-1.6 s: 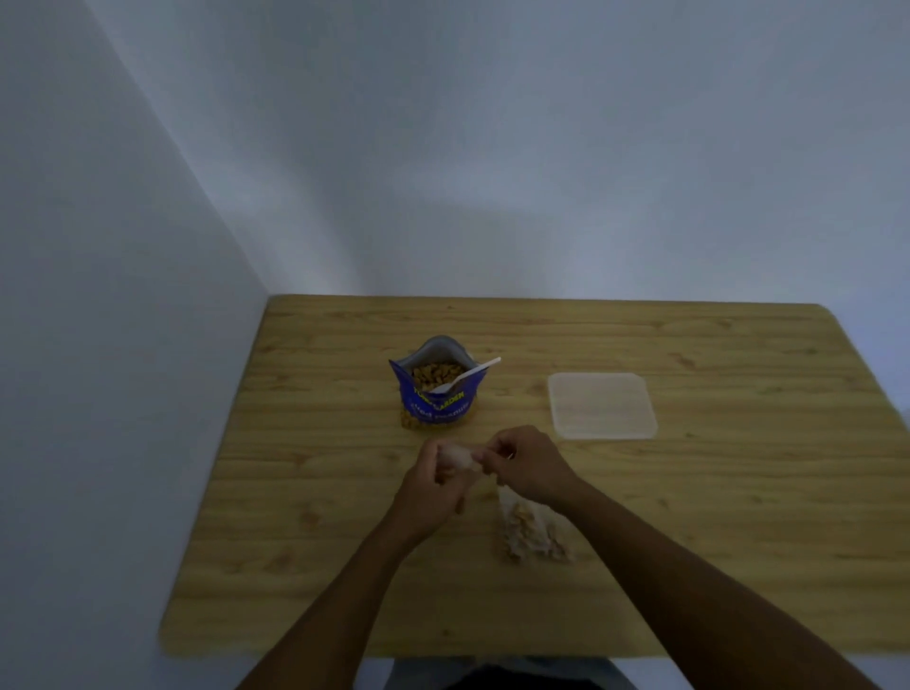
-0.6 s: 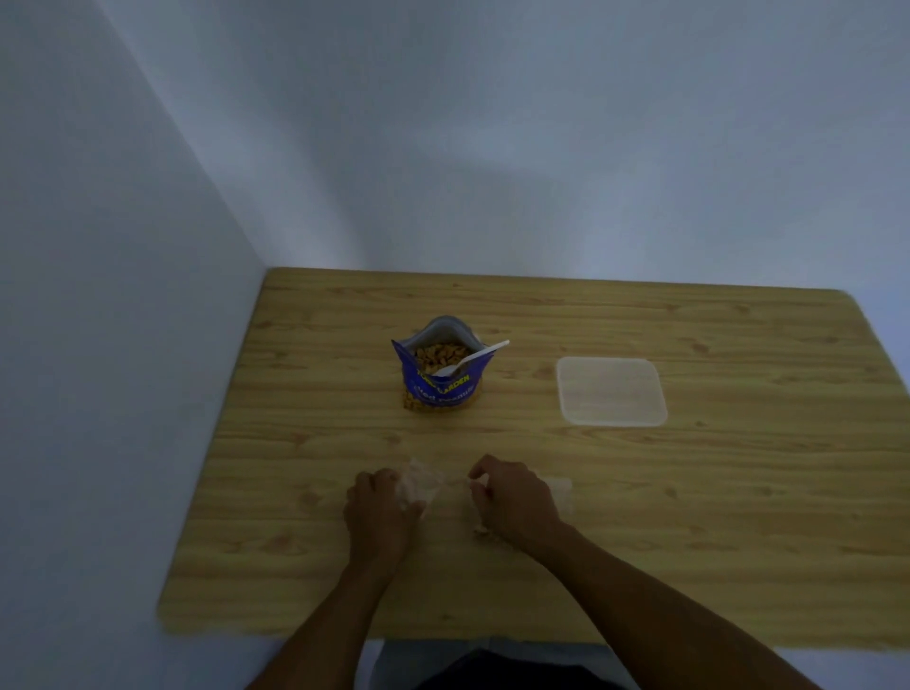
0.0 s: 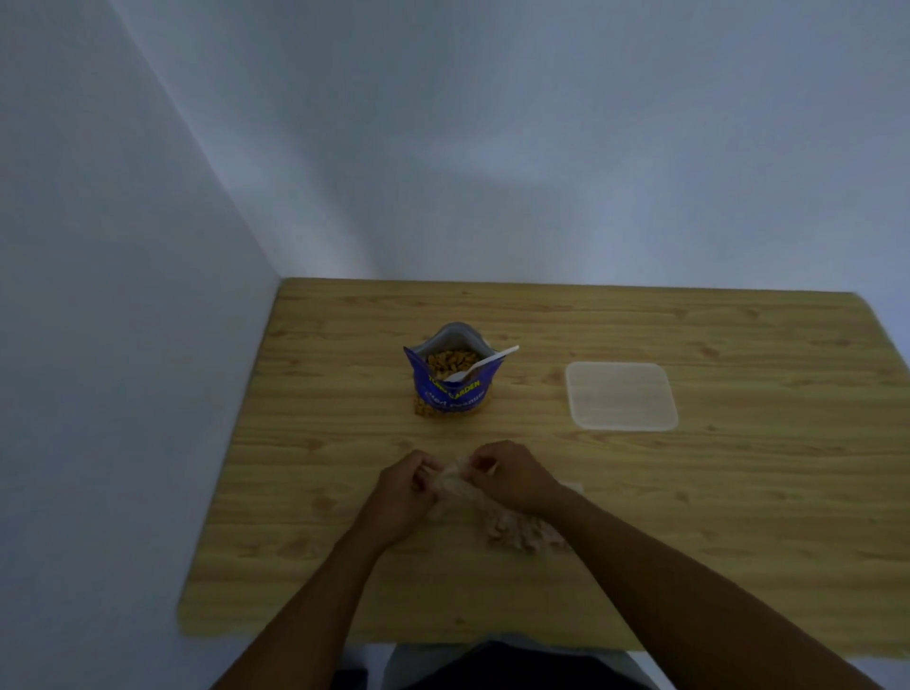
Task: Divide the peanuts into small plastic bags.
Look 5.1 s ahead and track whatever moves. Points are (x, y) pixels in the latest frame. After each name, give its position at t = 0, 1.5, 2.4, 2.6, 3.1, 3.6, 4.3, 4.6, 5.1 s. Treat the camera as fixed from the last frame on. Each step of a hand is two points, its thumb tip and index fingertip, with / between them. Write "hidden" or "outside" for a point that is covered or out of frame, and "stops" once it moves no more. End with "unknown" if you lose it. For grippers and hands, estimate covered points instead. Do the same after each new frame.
small clear plastic bag: (451, 485) (497, 416) (511, 403) (509, 401) (508, 404) (507, 400) (508, 403) (506, 409) (512, 402)
left hand: (439, 494)/(440, 474) (483, 420)/(495, 431) (492, 414)/(504, 424) (491, 411)/(504, 422) (495, 408)/(506, 421) (490, 402)/(506, 417) (497, 406)/(513, 415) (503, 405)/(517, 415) (509, 416)/(512, 406)
right hand: (464, 473)/(467, 472) (497, 435)/(495, 439) (501, 419)/(506, 431) (497, 423)/(505, 424) (501, 421)/(502, 417) (507, 417)/(511, 416) (515, 419)/(509, 409) (514, 420)/(507, 415) (513, 411)/(516, 415)

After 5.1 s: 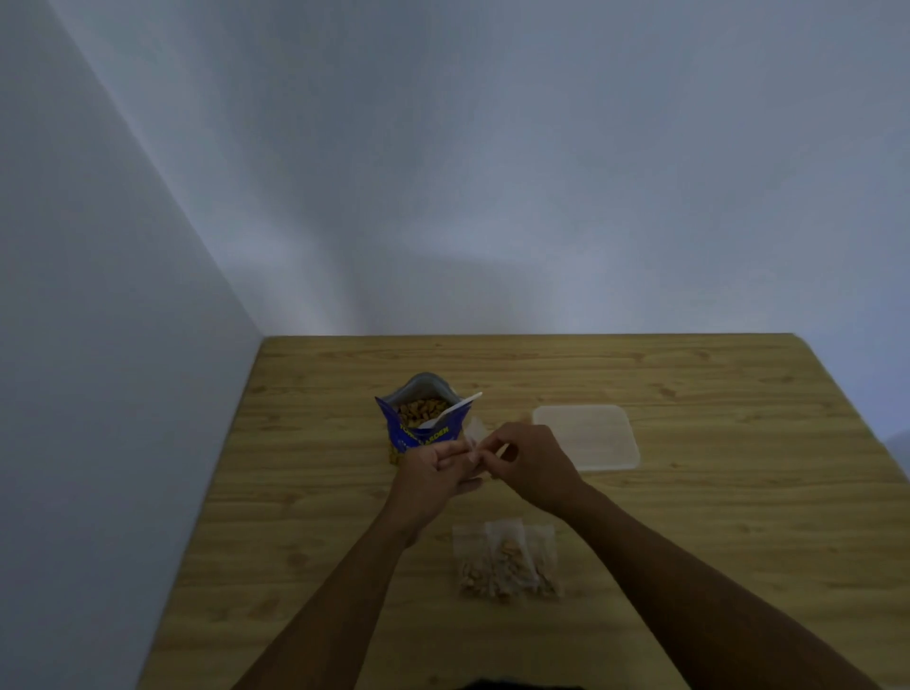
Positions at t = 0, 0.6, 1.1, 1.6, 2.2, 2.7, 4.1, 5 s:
white plastic spoon: (451, 410) (451, 410) (451, 410) (451, 410) (428, 404) (431, 387) (439, 401) (449, 367)
small clear plastic bag: (476, 445) (469, 450) (461, 453) (440, 452) (396, 427) (391, 424) (375, 427) (407, 398)
left hand: (473, 458)/(477, 449) (474, 471)/(467, 429) (477, 472)/(462, 426) (460, 466)/(446, 438) (421, 433)/(399, 407) (408, 431)/(395, 406) (392, 436)/(374, 405) (425, 402)/(420, 381)
right hand: (477, 454)/(480, 457) (486, 445)/(490, 453) (475, 445)/(483, 460) (458, 440)/(465, 456) (435, 392)/(436, 386) (438, 382)/(430, 377) (468, 384)/(462, 386) (476, 343)/(469, 352)

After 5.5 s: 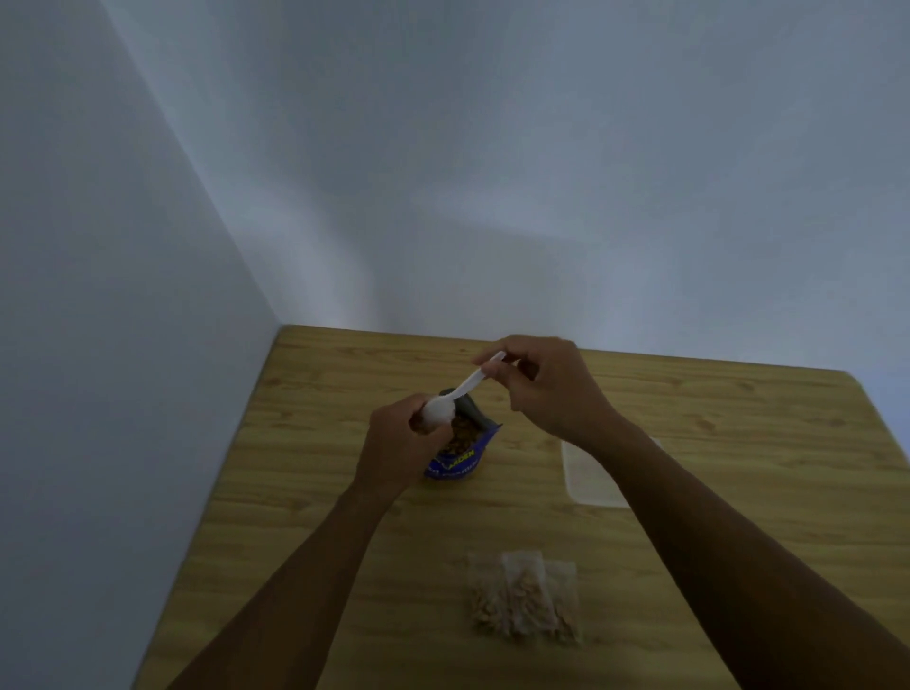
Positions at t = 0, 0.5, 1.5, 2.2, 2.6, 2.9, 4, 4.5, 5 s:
white plastic spoon: (465, 387) (467, 429) (467, 423) (481, 399) (450, 395) (478, 382) (471, 430) stops
small clear plastic bag: (428, 421) (405, 437) (392, 438) (416, 424) (420, 427) (408, 430) (484, 518) (501, 588) (499, 592)
left hand: (448, 423)/(445, 403) (415, 447)/(411, 419) (403, 441)/(401, 418) (431, 433)/(424, 427) (433, 431)/(429, 419) (421, 438)/(415, 435) (479, 501)/(495, 508) (487, 578)/(493, 566) (395, 441)/(387, 416)
right hand: (490, 361)/(477, 361) (484, 414)/(475, 415) (499, 414)/(493, 416) (521, 382)/(515, 381) (478, 374)/(464, 374) (510, 362)/(504, 358) (509, 500)/(515, 512) (518, 571)/(526, 573) (500, 417)/(500, 423)

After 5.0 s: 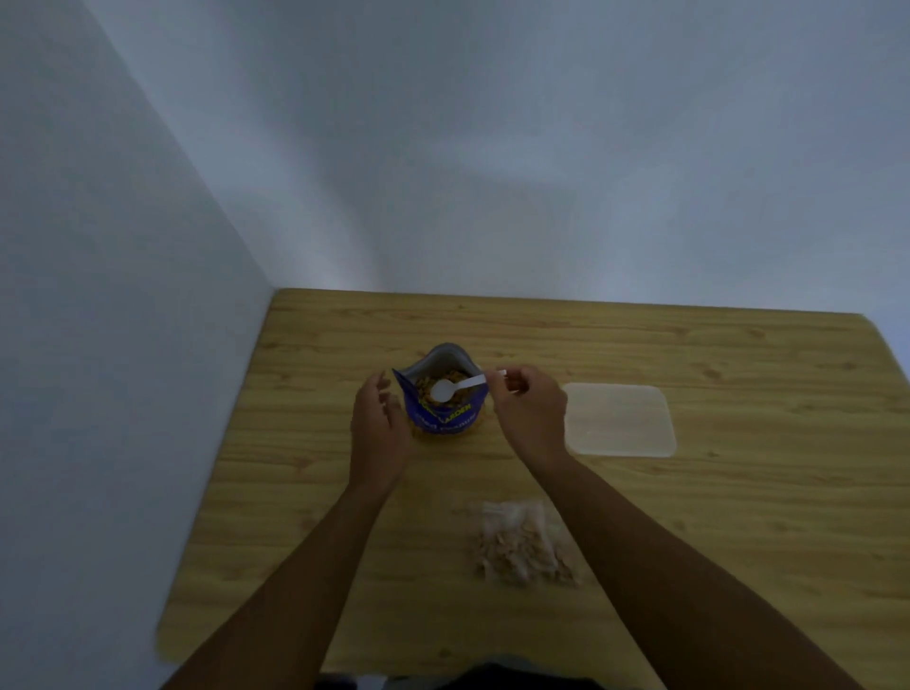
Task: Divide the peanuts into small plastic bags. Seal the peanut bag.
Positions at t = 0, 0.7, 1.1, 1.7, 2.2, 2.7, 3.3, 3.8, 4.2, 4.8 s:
white plastic spoon: (466, 383) (550, 382) (515, 416) (531, 445) stops
left hand: (390, 396)/(382, 372) (404, 371)/(395, 357) (401, 372)/(393, 357) (403, 389)/(413, 357) (396, 395)/(403, 385) (437, 397)/(439, 371) (439, 384)/(436, 387) (438, 379)/(439, 383) (436, 387)/(437, 386) (423, 390)/(430, 394)
right hand: (495, 368)/(495, 375) (578, 408)/(574, 407) (539, 443)/(535, 445) (479, 399)/(479, 367) (504, 397)/(496, 399) (476, 390)/(471, 382) (478, 392)/(478, 387) (474, 387)/(467, 381) (468, 386)/(465, 386) (472, 401)/(458, 390)

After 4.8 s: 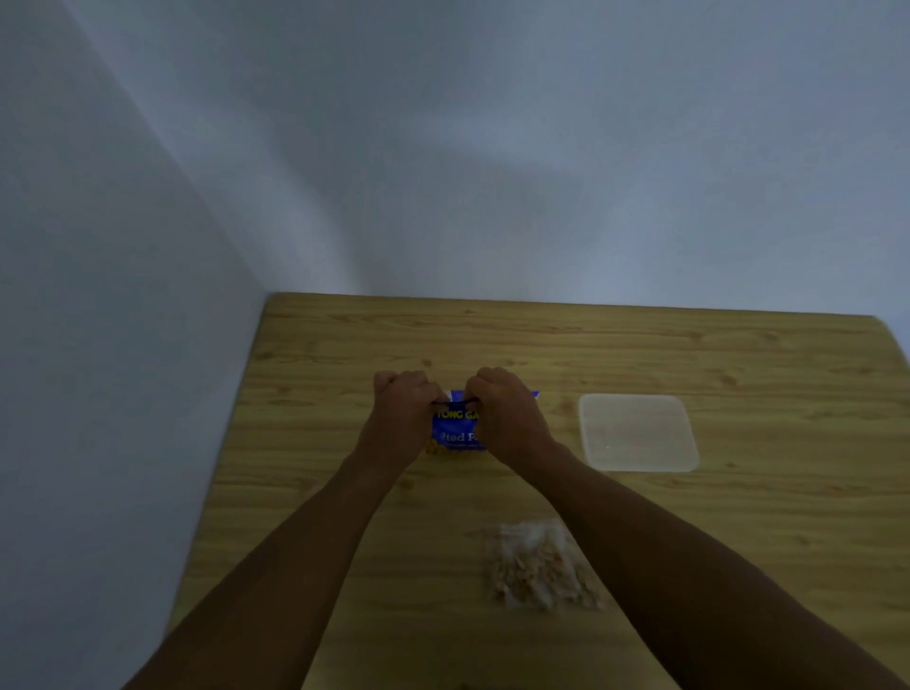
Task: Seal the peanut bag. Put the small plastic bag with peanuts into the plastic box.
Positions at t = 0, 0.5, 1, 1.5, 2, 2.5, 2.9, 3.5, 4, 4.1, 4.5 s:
small clear plastic bag: (519, 562) (519, 562) (519, 562) (526, 563) (540, 565) (582, 491) (614, 493) (663, 517) (658, 568) (654, 571) (659, 579)
left hand: (436, 409)/(443, 413) (419, 414)/(432, 413) (502, 483)/(502, 475) (507, 531)/(500, 529) (534, 537)/(537, 541) (557, 462)/(559, 468) (580, 461)/(581, 472) (625, 471)/(623, 471) (568, 528)/(572, 523) (550, 540)/(553, 534) (515, 544)/(517, 536)
right hand: (487, 419)/(473, 408) (504, 413)/(504, 413) (562, 525)/(558, 516) (541, 557)/(549, 550) (543, 544)/(552, 540) (572, 466)/(574, 464) (598, 458)/(611, 465) (648, 470)/(646, 473) (639, 547)/(646, 552) (638, 552)/(647, 554) (601, 539)/(595, 523)

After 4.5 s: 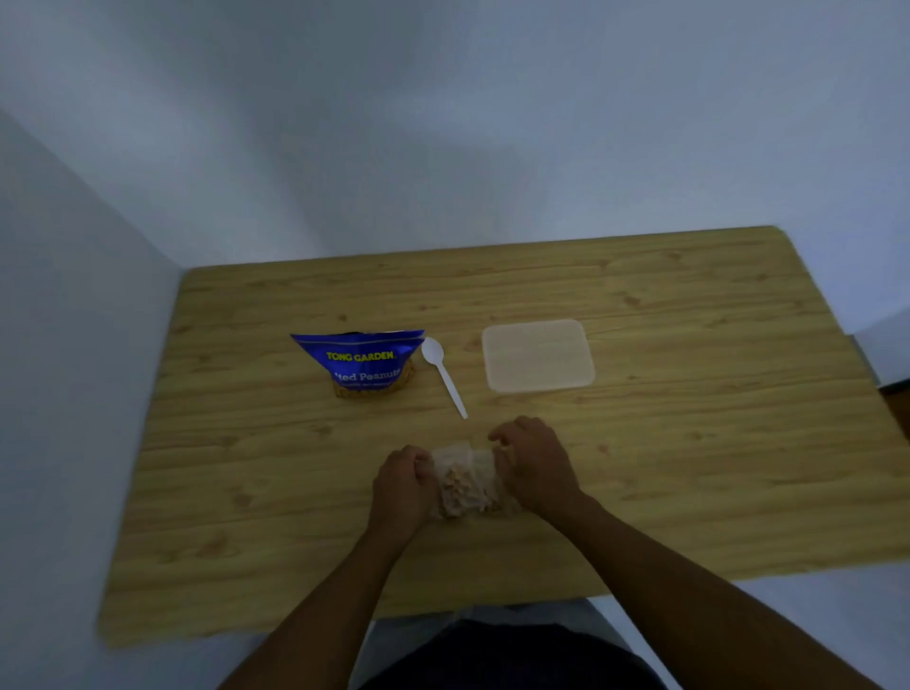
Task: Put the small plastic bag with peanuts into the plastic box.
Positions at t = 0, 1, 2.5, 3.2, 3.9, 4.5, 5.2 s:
small clear plastic bag: hidden (447, 484) (442, 418) (457, 410) (485, 421) (540, 472) (530, 474)
left hand: (424, 468)/(429, 461) (421, 467)/(426, 461) (431, 409)/(433, 416) (444, 389)/(446, 397) (480, 403)/(483, 412) (452, 463)/(460, 456) (482, 458)/(480, 457)
right hand: (500, 452)/(497, 440) (457, 457)/(474, 455) (446, 403)/(447, 396) (457, 387)/(480, 398) (495, 400)/(497, 404) (555, 460)/(554, 454) (533, 468)/(526, 454)

